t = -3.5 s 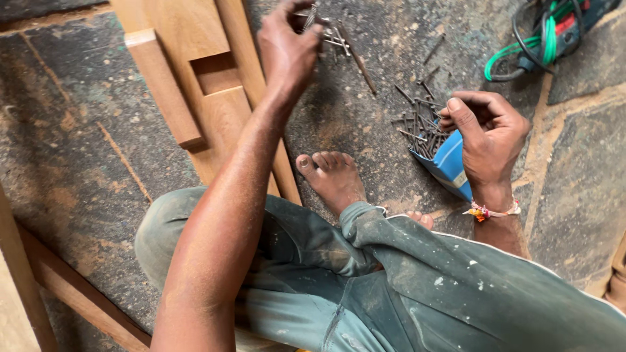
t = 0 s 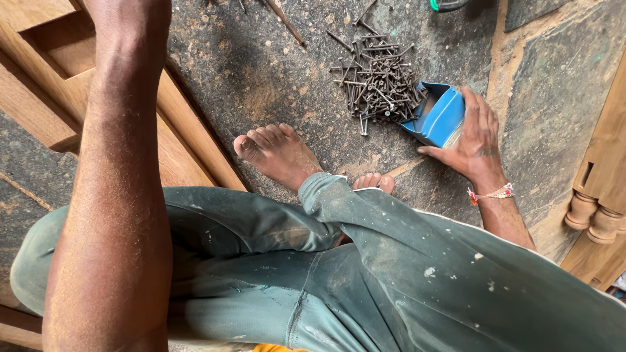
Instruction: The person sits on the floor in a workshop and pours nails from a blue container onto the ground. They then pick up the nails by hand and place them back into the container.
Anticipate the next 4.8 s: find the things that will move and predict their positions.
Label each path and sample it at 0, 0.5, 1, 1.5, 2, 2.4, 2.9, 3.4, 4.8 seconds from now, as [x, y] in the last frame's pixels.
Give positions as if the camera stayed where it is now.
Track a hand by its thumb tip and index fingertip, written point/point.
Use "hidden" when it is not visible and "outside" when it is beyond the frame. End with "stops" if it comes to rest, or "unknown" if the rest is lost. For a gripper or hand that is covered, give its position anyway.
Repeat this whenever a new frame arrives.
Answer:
blue plastic container: [437, 115] [453, 121] [453, 121] [453, 121] [453, 121] [453, 121] [436, 118] [456, 117] outside
small bunch of nails: hidden hidden hidden [354, 92] hidden hidden hidden hidden outside
right hand: [419, 155]/[463, 88] [375, 130]/[382, 130] [375, 123]/[371, 125] [388, 101]/[387, 96] [391, 123]/[395, 102] [410, 138]/[410, 123] [425, 153]/[460, 95] [438, 142]/[491, 100] [476, 27]/outside

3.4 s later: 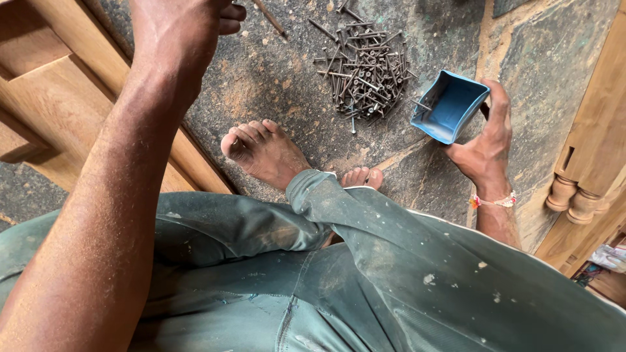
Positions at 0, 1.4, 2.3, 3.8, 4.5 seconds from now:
blue plastic container: [450, 106] outside outside outside outside
right hand: [430, 131]/[486, 86] [472, 5]/outside outside [401, 97]/[420, 69] [400, 95]/[404, 93]

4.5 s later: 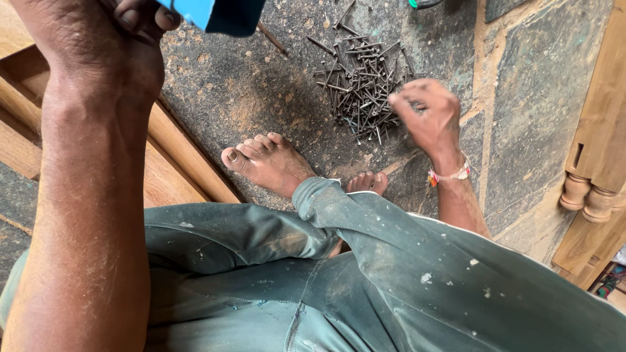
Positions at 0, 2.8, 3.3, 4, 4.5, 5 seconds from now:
blue plastic container: [217, 15] hidden hidden outside outside outside
few long silver nails: hidden [254, 4] [252, 12] [259, 9] outside outside
right hand: [394, 98]/[398, 96] outside [250, 15]/outside [251, 3]/outside outside outside

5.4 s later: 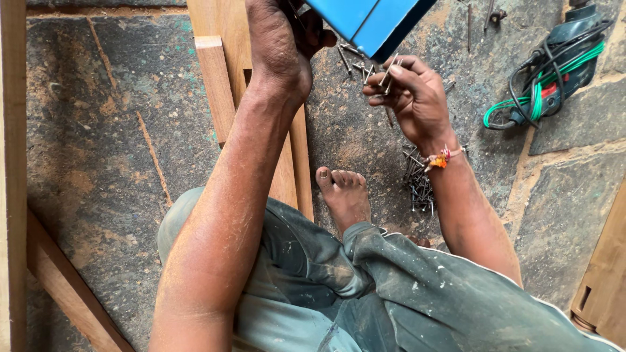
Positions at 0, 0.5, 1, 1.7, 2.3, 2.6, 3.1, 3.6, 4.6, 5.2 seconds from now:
blue plastic container: [370, 24] [362, 24] [357, 25] [357, 24] [356, 24] [356, 26] [355, 25] [350, 24] [346, 5] [339, 22]
few long silver nails: [388, 74] [390, 93] [392, 93] [393, 92] [395, 92] [394, 94] [386, 93] [387, 72] [385, 33] hidden
small bunch of nails: [296, 16] [292, 14] [291, 12] [291, 12] [289, 11] [289, 12] [289, 12] [285, 11] stops
left hand: outside/[305, 9] outside/[299, 5] outside/[298, 6] outside/[300, 5] outside/[294, 10] outside/[294, 3] outside/[295, 9] outside/[292, 3] outside outside
right hand: [395, 65]/[387, 64] [400, 73]/[384, 68] [421, 69]/[389, 64] [426, 71]/[391, 64] [423, 69]/[391, 67] [426, 67]/[390, 68] [396, 80]/[382, 70] [387, 64]/[383, 51] [393, 12]/[393, 7] [440, 68]/[450, 44]

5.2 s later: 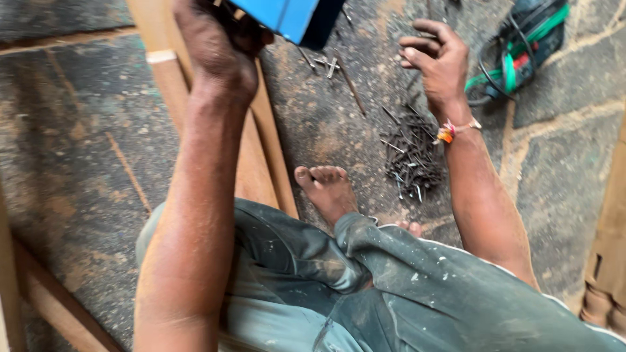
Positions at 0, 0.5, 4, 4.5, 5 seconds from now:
blue plastic container: [291, 18] [318, 57] hidden hidden [324, 80]
left hand: outside [209, 7]/[240, 31] unknown
right hand: [408, 51]/[415, 26] [422, 170]/[428, 157] [430, 181]/[439, 162] stops

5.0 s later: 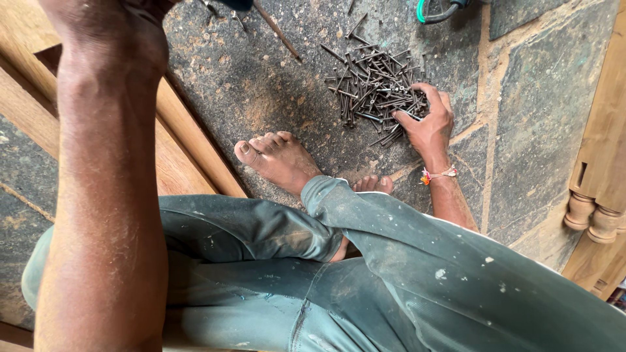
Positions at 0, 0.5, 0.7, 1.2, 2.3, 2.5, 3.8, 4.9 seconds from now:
blue plastic container: [235, 4] [234, 1] [233, 3] [251, 6] [339, 24] [347, 31] [281, 2] outside
handful of dark nails: [415, 104] [424, 107] [438, 108] [462, 103] [422, 78] [428, 75] hidden hidden
small bunch of nails: hidden hidden hidden hidden hidden hidden [220, 3] outside
left hand: outside outside outside outside [299, 24]/[306, 34] [314, 31]/[320, 69] outside outside
right hand: [400, 114]/[413, 92] [418, 114]/[425, 97] [433, 110]/[443, 95] [459, 103]/[473, 84] [412, 84]/[425, 52] [410, 77]/[420, 50] [425, 119]/[432, 93] [382, 19]/outside

